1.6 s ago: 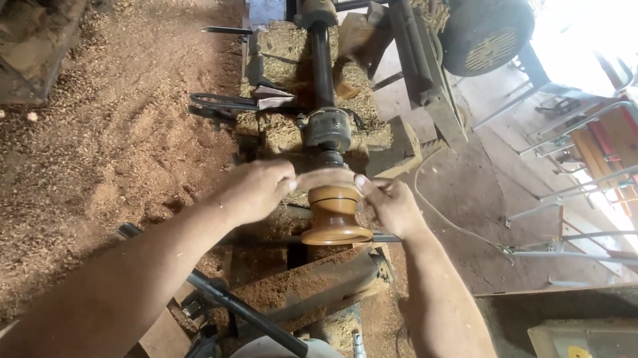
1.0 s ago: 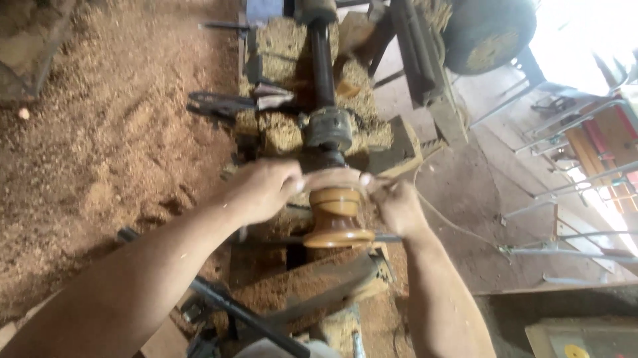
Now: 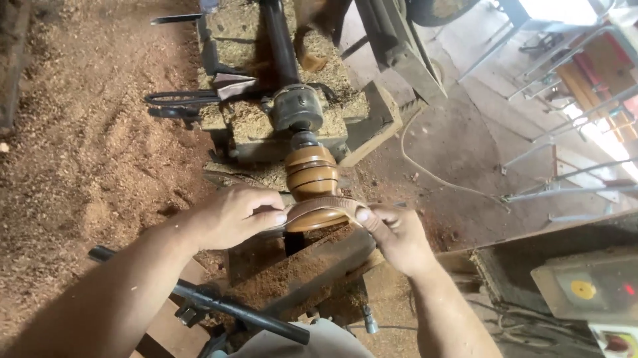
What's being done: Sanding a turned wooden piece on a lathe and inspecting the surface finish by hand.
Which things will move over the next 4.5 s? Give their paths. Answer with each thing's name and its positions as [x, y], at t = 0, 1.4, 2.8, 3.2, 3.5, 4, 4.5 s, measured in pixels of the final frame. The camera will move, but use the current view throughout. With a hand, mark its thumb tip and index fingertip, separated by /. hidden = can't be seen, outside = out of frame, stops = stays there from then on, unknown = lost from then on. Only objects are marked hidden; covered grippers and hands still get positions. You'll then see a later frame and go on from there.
brown sanding cloth strip: [321, 203] [320, 200] [316, 267] [306, 238] [313, 234] [315, 222] [317, 205]
left hand: [280, 217]/[281, 218] [274, 210]/[270, 213] [278, 265]/[258, 268] [280, 269]/[271, 261] [278, 266]/[272, 263] [274, 236]/[282, 227] [265, 224]/[285, 207]
right hand: [361, 217]/[367, 240] [359, 206]/[368, 232] [365, 271]/[368, 295] [336, 223]/[348, 236] [345, 220]/[357, 233] [360, 208]/[364, 234] [352, 202]/[355, 224]

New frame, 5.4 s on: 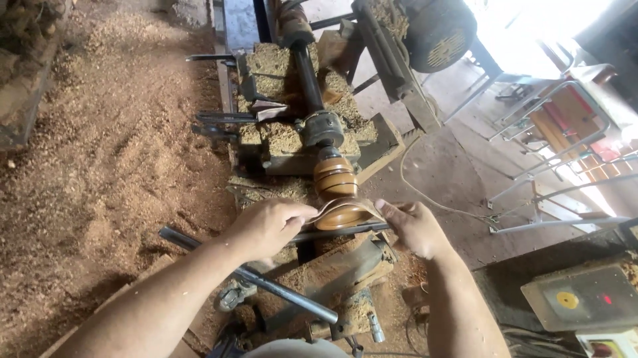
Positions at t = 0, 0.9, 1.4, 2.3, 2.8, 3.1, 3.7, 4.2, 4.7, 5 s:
brown sanding cloth strip: [345, 202] [332, 183] [325, 173] [332, 164] [350, 202] [354, 200] [355, 204] [349, 207] [338, 225] [332, 226]
left hand: [303, 220]/[317, 215] [293, 183]/[311, 180] [284, 189]/[296, 190] [293, 173]/[308, 168] [304, 208]/[312, 209] [307, 209]/[313, 207] [319, 217]/[314, 220] [317, 220]/[311, 222] [309, 223]/[304, 224] [306, 231]/[299, 230]
right hand: [376, 202]/[379, 232] [360, 178]/[366, 198] [356, 162]/[363, 179] [359, 164]/[361, 180] [384, 206]/[379, 223] [387, 207]/[382, 229] [380, 207]/[387, 225] [372, 214]/[381, 226] [364, 224]/[377, 234] [359, 218]/[372, 238]

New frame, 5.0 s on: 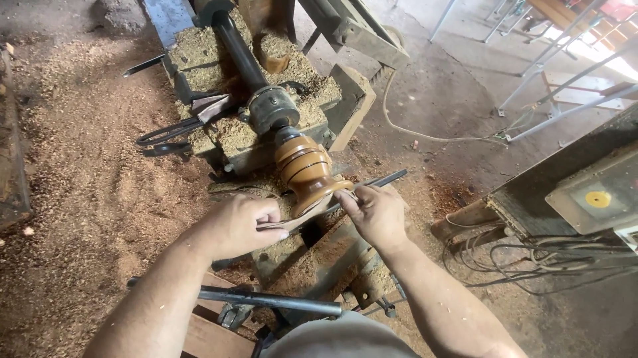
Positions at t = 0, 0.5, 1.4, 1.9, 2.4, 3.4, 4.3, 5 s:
brown sanding cloth strip: [307, 216] [303, 219] [343, 249] [334, 245] [318, 212] [320, 219] [319, 211] [324, 220]
left hand: [277, 234]/[270, 235] [275, 239]/[270, 237] [321, 278]/[321, 280] [340, 283]/[342, 276] [304, 287]/[308, 274] [305, 296]/[303, 292] [309, 295]/[306, 282] [309, 298]/[307, 288]
right hand: [337, 196]/[358, 211] [330, 197]/[347, 220] [350, 258]/[340, 257] [342, 266]/[337, 240] [315, 230]/[310, 212] [321, 242]/[332, 206] [319, 224]/[314, 201] [323, 230]/[319, 218]

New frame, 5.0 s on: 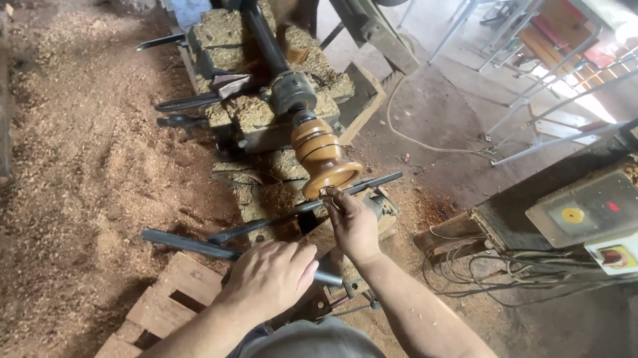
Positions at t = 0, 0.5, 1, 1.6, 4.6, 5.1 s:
brown sanding cloth strip: [330, 196] [320, 196] [327, 188] [324, 191] [303, 185] [318, 158]
left hand: [314, 260]/[312, 252] [315, 259]/[312, 247] [317, 257]/[312, 250] [305, 257]/[302, 250] [135, 233]/[143, 233] [145, 236]/[154, 232]
right hand: [328, 205]/[326, 194] [315, 199]/[311, 195] [320, 190]/[317, 190] [321, 200]/[322, 185] [305, 181]/[314, 175] [307, 165]/[316, 155]

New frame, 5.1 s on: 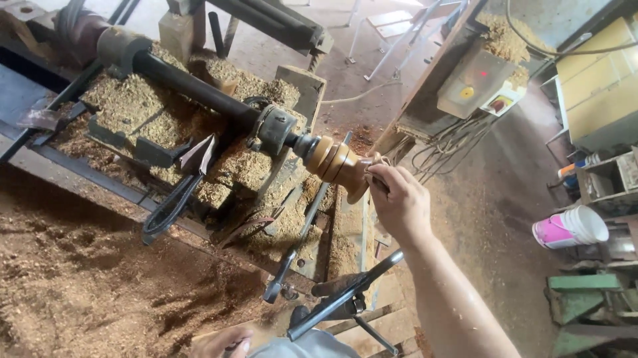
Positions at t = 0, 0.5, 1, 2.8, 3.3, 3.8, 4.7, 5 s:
brown sanding cloth strip: [376, 171] [313, 225] [330, 232] [330, 192] [347, 196] [347, 230] [264, 279] [317, 301]
left hand: [248, 343]/[253, 333] [274, 281]/[281, 263] [328, 207]/[327, 218] [337, 200]/[335, 210] [350, 200]/[358, 198] [349, 233]/[356, 236] [261, 296]/[271, 289] [315, 294]/[330, 287]
right hand: [370, 182]/[373, 170] [310, 244]/[310, 233] [346, 262]/[343, 246] [338, 257]/[332, 246] unknown

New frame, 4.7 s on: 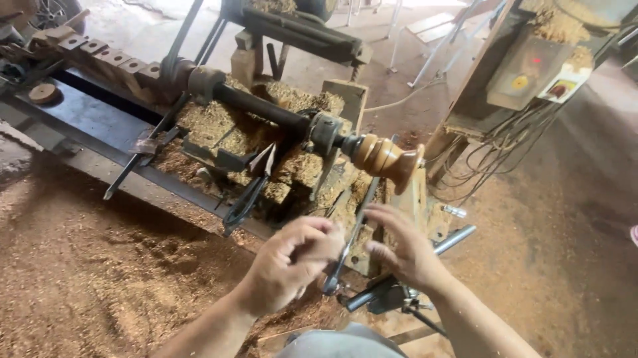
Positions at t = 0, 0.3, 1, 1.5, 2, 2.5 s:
brown sanding cloth strip: [324, 246] [369, 268] [362, 263] [360, 197] [386, 187] [386, 191]
left hand: [322, 259]/[330, 254] [367, 263]/[380, 255] [370, 254]/[377, 245] [362, 204]/[362, 208] [387, 201]/[388, 212] [383, 210]/[385, 213]
right hand: [369, 244]/[365, 212] [376, 271]/[363, 261] [377, 241]/[370, 237] [371, 239]/[366, 234] [369, 244]/[362, 242] [365, 240]/[361, 240]

